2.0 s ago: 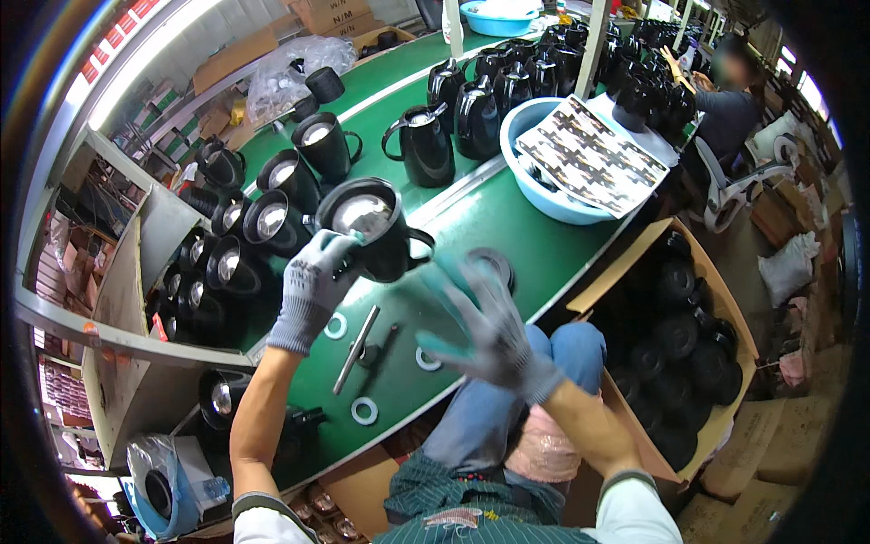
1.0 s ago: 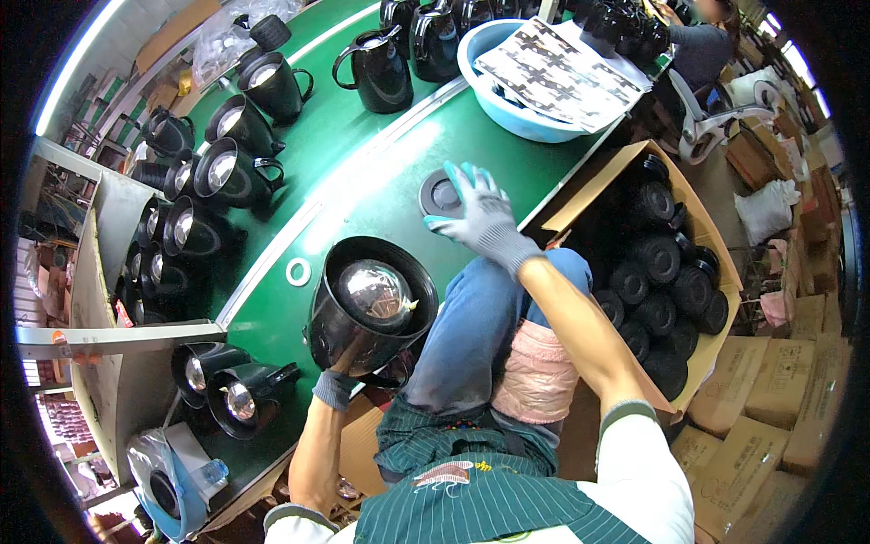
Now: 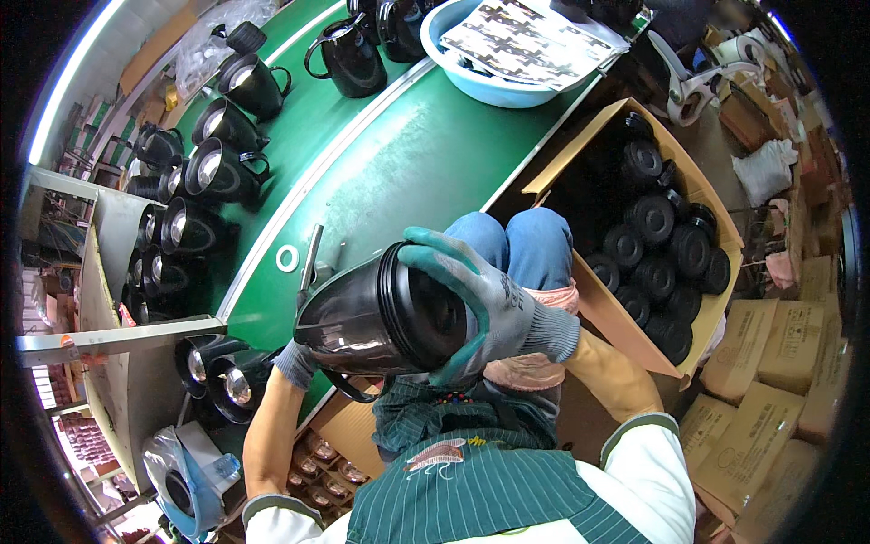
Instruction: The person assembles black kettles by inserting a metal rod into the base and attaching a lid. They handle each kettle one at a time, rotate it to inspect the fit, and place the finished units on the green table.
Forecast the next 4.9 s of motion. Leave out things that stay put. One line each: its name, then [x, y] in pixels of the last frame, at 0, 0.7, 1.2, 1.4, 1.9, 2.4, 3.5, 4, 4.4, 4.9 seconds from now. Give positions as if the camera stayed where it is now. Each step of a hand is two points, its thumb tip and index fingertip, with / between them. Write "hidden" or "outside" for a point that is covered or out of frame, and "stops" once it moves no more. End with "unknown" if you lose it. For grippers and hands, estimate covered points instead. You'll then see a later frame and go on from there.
black kettle: [367, 316] [386, 301] [364, 310] [377, 280] [383, 309] [413, 328] [480, 348] [475, 364] [478, 378] [478, 378]
round black base lid: [424, 306] [475, 280] [450, 304] [480, 241] [485, 293] [502, 318] [489, 345] [483, 340] [486, 363] [486, 363]
metal T-handle wrench: [309, 269] [309, 269] [309, 269] [309, 269] [309, 269] [309, 269] [309, 269] [485, 299] [493, 319] [495, 336]
left hand: [361, 345]/[375, 285] [318, 300]/[339, 285] [353, 283]/[378, 287] [348, 279]/[355, 267] [316, 305]/[310, 283] [334, 321]/[337, 295] [333, 282]/[292, 257] [447, 335]/[450, 277] [487, 342]/[472, 303] [523, 286]/[529, 273]
right hand: [442, 384]/[411, 246] [474, 285]/[478, 220] [452, 408]/[429, 286] [461, 301]/[467, 183] [490, 356]/[475, 206] [496, 337]/[485, 241] [491, 390]/[471, 321] [592, 278]/[531, 234] [528, 266]/[495, 255] [518, 455]/[515, 432]

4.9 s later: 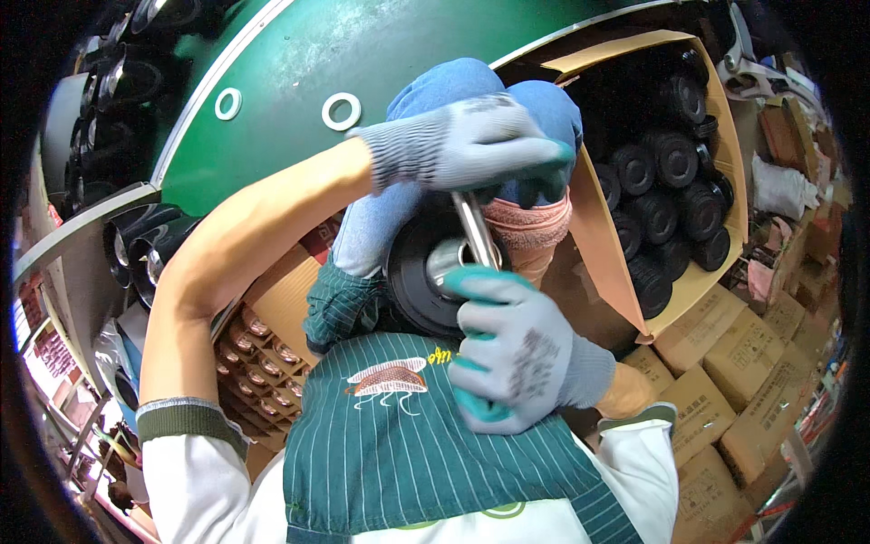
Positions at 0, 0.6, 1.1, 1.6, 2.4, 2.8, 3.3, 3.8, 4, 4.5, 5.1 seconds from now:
black kettle: [428, 279] [423, 272] [420, 268] [422, 252] [435, 274] [513, 110] outside outside stops
black kettle: hidden hidden hidden hidden hidden hidden hidden hidden hidden outside [390, 165]
round black base lid: [442, 272] [435, 249] [432, 235] [426, 224] [445, 244] [620, 114] hidden hidden hidden hidden hidden
metal T-handle wrench: [474, 238] [502, 188] [407, 198] [449, 178] [295, 70] [278, 94] [273, 108] stops
left hand: [534, 180]/[541, 162] [508, 242]/[466, 177] [492, 247]/[415, 181] [461, 273]/[428, 199] [323, 94]/[296, 77] [317, 160]/[274, 92] outside unknown
right hand: [471, 401]/[472, 371] [392, 391]/[367, 356] [588, 227]/[517, 156] [477, 162]/[466, 147] [425, 326]/[471, 240] [667, 153]/[620, 96] outside [411, 4]/[384, 23] [413, 5]/[389, 15] [310, 17]/outside [447, 332]/[505, 287]

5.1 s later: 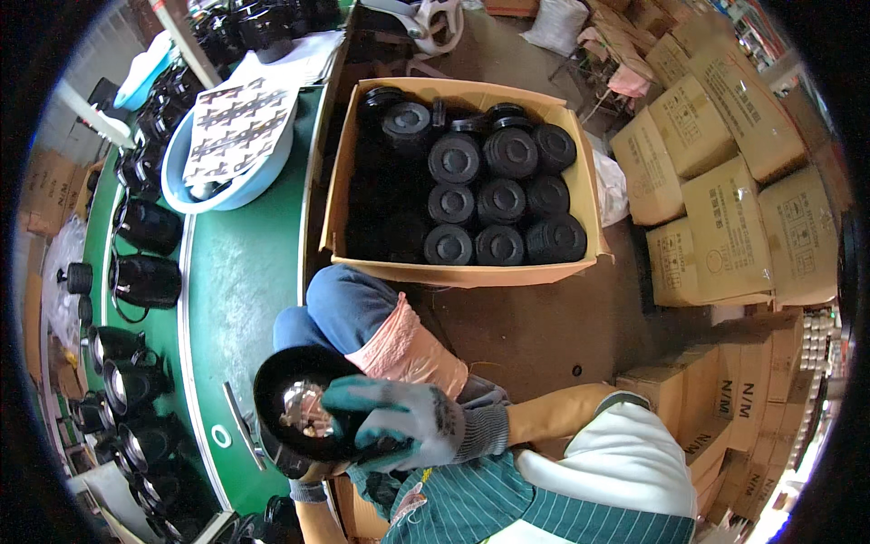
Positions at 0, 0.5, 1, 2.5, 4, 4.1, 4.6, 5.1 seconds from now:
black kettle: [310, 408] [315, 420] [323, 425] [316, 404] [314, 417] [308, 420] [317, 429] [333, 384]
round black base lid: hidden [450, 158] [338, 393] [334, 354] [333, 407] [330, 408] [345, 429] [346, 314]
left hand: [285, 418]/[287, 398] [296, 425]/[300, 403] [303, 423]/[312, 396] [258, 456]/[246, 450] [281, 459]/[255, 427] [284, 459]/[254, 428] [270, 462]/[254, 433] [310, 456]/[262, 452]
right hand: [371, 468]/[358, 430] [437, 184]/[452, 130] [390, 460]/[293, 381] [325, 364]/[294, 314] [364, 475]/[276, 393] [359, 472]/[277, 385] [383, 500]/[295, 434] [390, 304]/[344, 303]

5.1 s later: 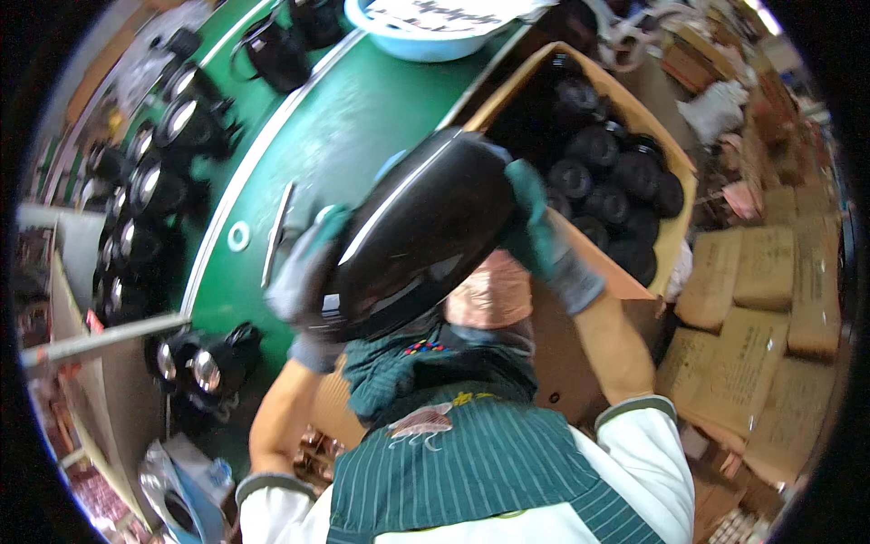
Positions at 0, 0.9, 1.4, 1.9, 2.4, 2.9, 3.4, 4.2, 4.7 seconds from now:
black kettle: [408, 238] [427, 308] [442, 317] stops
round black base lid: [487, 177] [431, 280] [444, 289] stops
metal T-handle wrench: [279, 234] [438, 226] [440, 238] [441, 249] [422, 249] [449, 255] [451, 238] [453, 219] [464, 218]
left hand: [370, 268]/[332, 228] [415, 275]/[421, 222] [467, 281]/[411, 233] [449, 266]/[414, 201] [419, 185]/[434, 174] [514, 185]/[519, 193] [531, 163]/[545, 210] [457, 251]/[419, 229] [483, 268]/[427, 240]
right hand: [537, 190]/[499, 164] [469, 276]/[453, 210] [410, 176]/[384, 176] [470, 189]/[435, 193] [518, 282]/[513, 309] [445, 388]/[453, 371] [418, 376]/[406, 349] [394, 367]/[383, 339] [513, 185]/[484, 175]

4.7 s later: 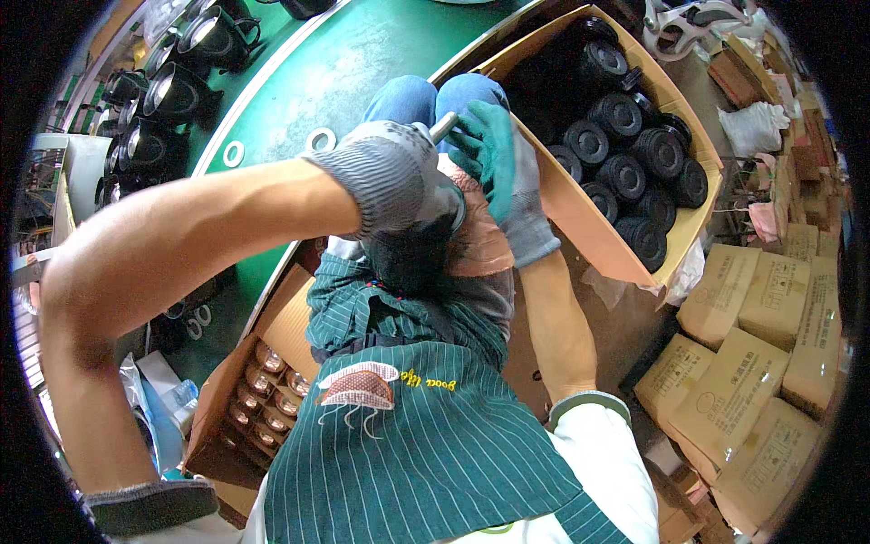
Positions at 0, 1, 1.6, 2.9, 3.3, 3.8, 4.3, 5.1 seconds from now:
black kettle: [411, 252] [349, 85] outside outside stops
black kettle: [217, 38] [217, 38] [203, 26] [333, 189] [337, 185] [339, 179] [330, 181] [331, 179]
round black base lid: hidden hidden hidden [626, 20] [610, 56] [444, 9] [387, 96] [440, 152]
metal T-handle wrench: [432, 139] [263, 153] stops
left hand: [451, 199]/[397, 163] [335, 135]/[256, 75] [246, 27]/[222, 7] [316, 178]/[339, 165] [304, 181]/[332, 172] [305, 162]/[346, 160] [285, 176]/[303, 163] [283, 171]/[279, 137]
right hand: [502, 117]/[476, 108] [423, 27]/[394, 39] outside/[309, 5] [474, 127]/[470, 101] [586, 54]/[634, 52] [442, 144]/[448, 31] [404, 195]/[416, 91] [438, 199]/[443, 140]

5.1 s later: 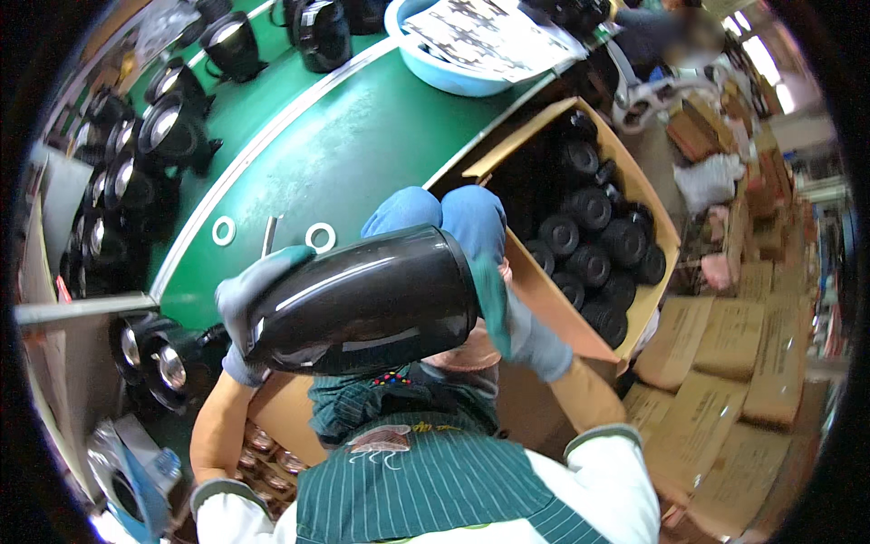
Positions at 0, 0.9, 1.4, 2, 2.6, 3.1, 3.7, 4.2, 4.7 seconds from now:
black kettle: [360, 305] [373, 299] [384, 302] [425, 306] [428, 333] [412, 338] [412, 338] [412, 338] [427, 293]
round black base lid: [462, 283] [465, 287] [502, 308] [441, 275] [436, 299] [441, 318] [441, 318] [441, 318] [441, 266]
metal T-handle wrench: [269, 239] [269, 239] [269, 239] [266, 257] [388, 230] [419, 270] [418, 308] [398, 262] [263, 237]
left hand: [315, 297]/[308, 258] [308, 295]/[313, 253] [310, 272]/[322, 248] [275, 273]/[256, 250] [370, 261]/[374, 222] [439, 335]/[396, 272] [425, 250]/[436, 253] [406, 190]/[412, 207] [268, 261]/[235, 239]
right hand: [450, 318]/[451, 257] [463, 270]/[428, 246] [486, 300]/[455, 213] [430, 279]/[466, 222] [495, 253]/[448, 200] [407, 223]/[380, 225] [470, 409]/[469, 393] [419, 410]/[400, 330] [437, 351]/[448, 274]

